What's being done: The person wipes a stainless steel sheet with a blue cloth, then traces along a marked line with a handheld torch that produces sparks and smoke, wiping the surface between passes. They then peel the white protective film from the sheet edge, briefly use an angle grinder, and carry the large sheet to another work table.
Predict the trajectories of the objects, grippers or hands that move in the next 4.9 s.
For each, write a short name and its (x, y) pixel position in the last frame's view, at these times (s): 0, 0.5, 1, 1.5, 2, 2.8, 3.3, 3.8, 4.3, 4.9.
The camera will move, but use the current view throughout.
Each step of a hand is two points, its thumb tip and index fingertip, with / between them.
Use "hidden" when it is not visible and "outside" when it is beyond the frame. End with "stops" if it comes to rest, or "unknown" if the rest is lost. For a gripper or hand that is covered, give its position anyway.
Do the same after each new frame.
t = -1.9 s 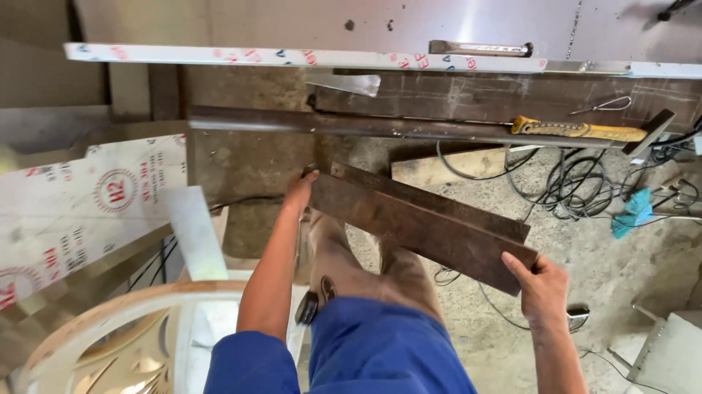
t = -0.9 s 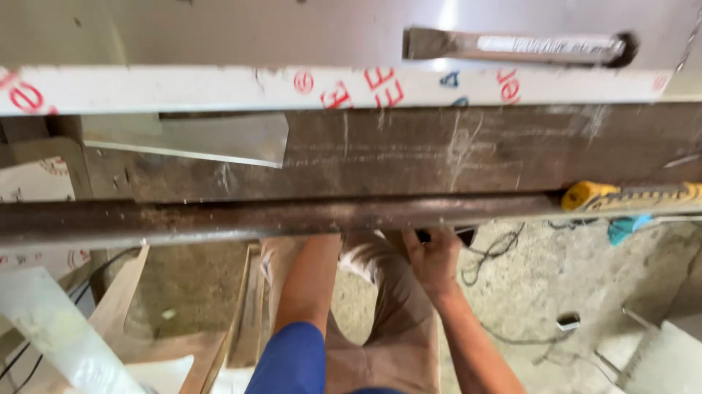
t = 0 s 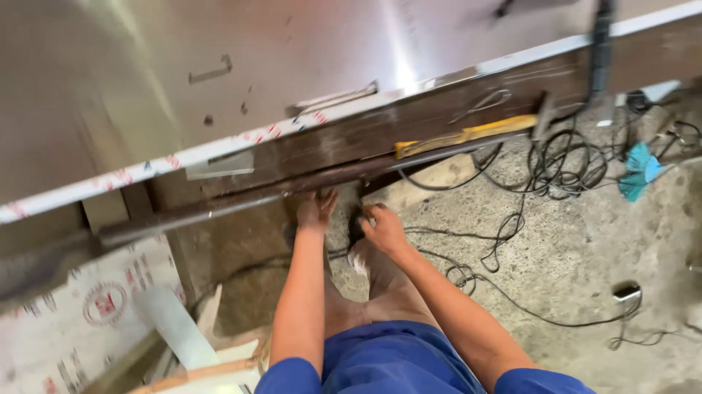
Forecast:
bunch of locking pliers: outside outside outside outside outside outside outside outside (356, 182) (279, 279)
yellow-handled hammer: (477, 134) (477, 134) (477, 134) (477, 134) (477, 134) (477, 134) (477, 134) (477, 134) (437, 145) (346, 294)
left hand: (311, 191)/(316, 185) (345, 179)/(350, 174) (444, 130)/(431, 137) outside outside outside outside (426, 67)/(399, 51) (373, 189)/(365, 177) (315, 242)/(327, 221)
right hand: (362, 219)/(364, 207) (410, 217)/(412, 207) (456, 141)/(458, 136) (492, 37)/(514, 20) (490, 37)/(502, 25) (494, 38)/(507, 28) (496, 33)/(505, 24) (447, 72)/(447, 69) (466, 148)/(454, 133) (360, 306)/(344, 305)

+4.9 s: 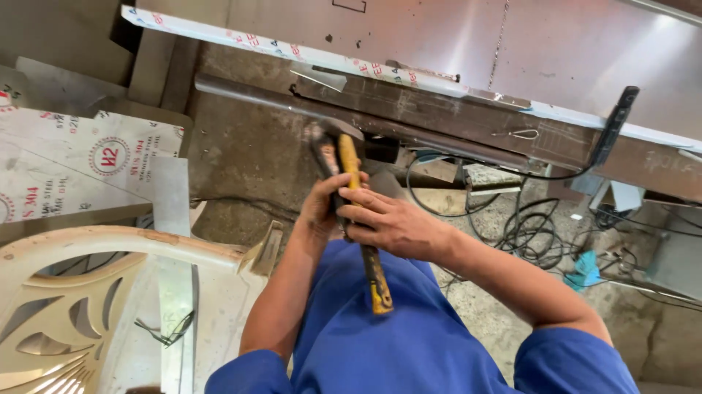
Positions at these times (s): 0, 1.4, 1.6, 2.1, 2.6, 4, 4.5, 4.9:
bunch of locking pliers: (327, 164) (181, 277) (171, 287) (174, 265) (181, 264) (160, 277) stops
yellow-handled hammer: (362, 219) (197, 299) (186, 308) (208, 301) (230, 308) stops
steel chisel: (423, 71) (239, 154) (149, 285) (177, 280) (185, 277) hidden hidden hidden
looped wire tool: (518, 135) (518, 135) (518, 135) (518, 135) (518, 135) (518, 135) (510, 163) (533, 198)
left hand: (343, 174)/(357, 165) (160, 300)/(160, 288) (150, 309)/(146, 301) (170, 289)/(158, 297) (181, 284)/(149, 299) (483, 261)/(478, 255) (522, 176)/(520, 165) (537, 217)/(531, 213)
right hand: (366, 238)/(355, 230) (246, 176)/(248, 169) (164, 289)/(167, 279) (176, 281)/(178, 274) (195, 277)/(182, 272) (512, 290)/(510, 285) (629, 221)/(626, 217) (543, 219)/(534, 210)

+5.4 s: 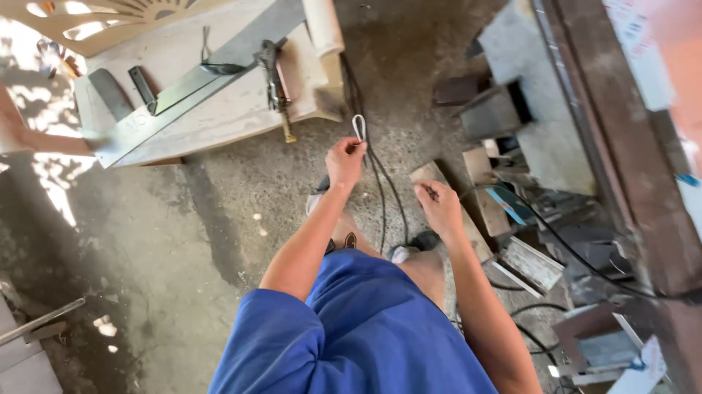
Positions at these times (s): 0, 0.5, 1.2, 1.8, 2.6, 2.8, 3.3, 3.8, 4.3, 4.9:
looped wire tool: (359, 130) (290, 78) hidden hidden hidden hidden hidden hidden hidden hidden
black welding electrode holder with cable: outside outside outside outside (682, 258) outside outside outside outside outside
left hand: (368, 146)/(363, 144) (295, 91)/(296, 97) (316, 129)/(310, 131) (548, 233)/(544, 218) (607, 205)/(584, 186) (627, 212)/(604, 186) (641, 352)/(632, 334) outside outside outside
right hand: (417, 187)/(415, 183) (332, 151)/(336, 160) (393, 205)/(393, 207) (454, 316)/(454, 313) outside outside outside outside outside outside

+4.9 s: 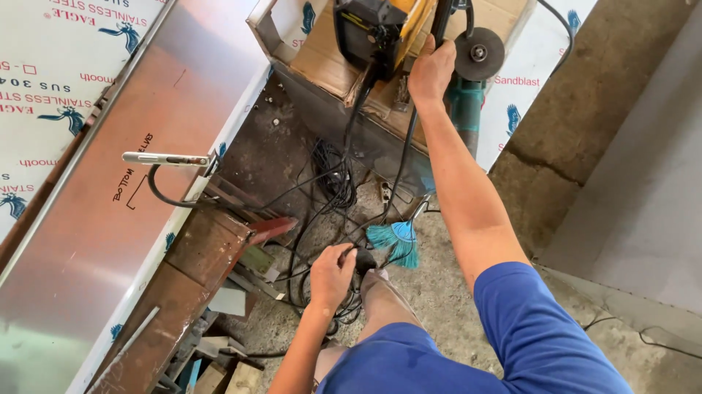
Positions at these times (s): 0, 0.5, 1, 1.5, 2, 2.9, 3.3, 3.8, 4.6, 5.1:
black welding electrode holder with cable: (441, 24) (446, 15) (426, 15) (426, 15) (426, 15) hidden hidden hidden hidden hidden
silver ground clamp with cable: (169, 160) (169, 160) (169, 160) (157, 135) (181, 162) (278, 214) (286, 224) (285, 221) (260, 226) (258, 232)
left hand: (355, 254)/(351, 247) (318, 262)/(313, 257) (167, 161)/(146, 164) (107, 112)/(130, 130) (128, 165)/(134, 170) (326, 292)/(323, 291) (328, 306)/(325, 307) (331, 306)/(327, 305) (302, 373)/(300, 371) outside
right hand: (426, 43)/(441, 40) (424, 52)/(441, 28) (292, 192)/(292, 182) (465, 288)/(474, 289) (373, 236)/(375, 229) (284, 234)/(291, 233) (296, 238)/(298, 225) (298, 234)/(299, 222) (243, 250)/(255, 240) (229, 255)/(240, 246)

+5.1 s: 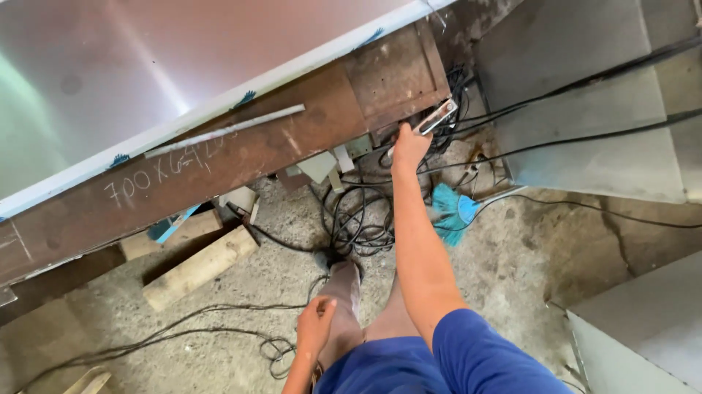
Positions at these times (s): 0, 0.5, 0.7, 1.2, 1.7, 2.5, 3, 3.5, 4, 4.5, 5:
silver ground clamp with cable: (432, 120) (441, 102) (441, 102) (441, 102) (441, 102) hidden hidden hidden hidden hidden hidden
long stainless steel shelf sheet: (165, 66) (165, 66) (165, 66) (165, 66) (55, 90) (20, 150) (37, 123) outside outside outside outside
left hand: (335, 297)/(330, 294) (312, 283)/(306, 278) (284, 285)/(280, 282) (174, 215)/(166, 212) (87, 168)/(54, 156) (16, 173)/outside outside outside outside outside outside
right hand: (406, 121)/(416, 121) (440, 141)/(453, 141) (394, 145)/(399, 143) (233, 98)/(231, 70) (238, 101)/(251, 87) (229, 28)/(264, 16) outside (146, 75)/(147, 41) (138, 68)/(138, 36) (136, 73)/(132, 39) (132, 83)/(128, 45)

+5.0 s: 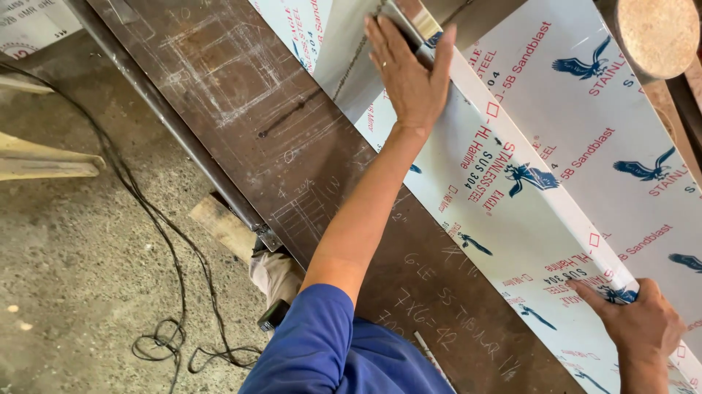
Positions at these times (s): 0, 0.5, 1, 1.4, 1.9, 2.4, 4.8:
long stainless steel shelf sheet: (450, 142) (455, 136) (450, 142) (447, 130) (456, 112) (441, 128) (410, 72)
left hand: (445, 36)/(373, 19) (406, 6)/outside (428, 48)/(412, 17) (358, 36)/(329, 25) (367, 50)/(337, 54) (408, 66)/(347, 37) (505, 90)/(481, 85)
right hand: (577, 288)/(629, 306) (573, 290)/(622, 307) (577, 280)/(624, 297) (576, 271)/(625, 290) (595, 258)/(644, 276) (578, 246)/(624, 260) (556, 251)/(586, 254)

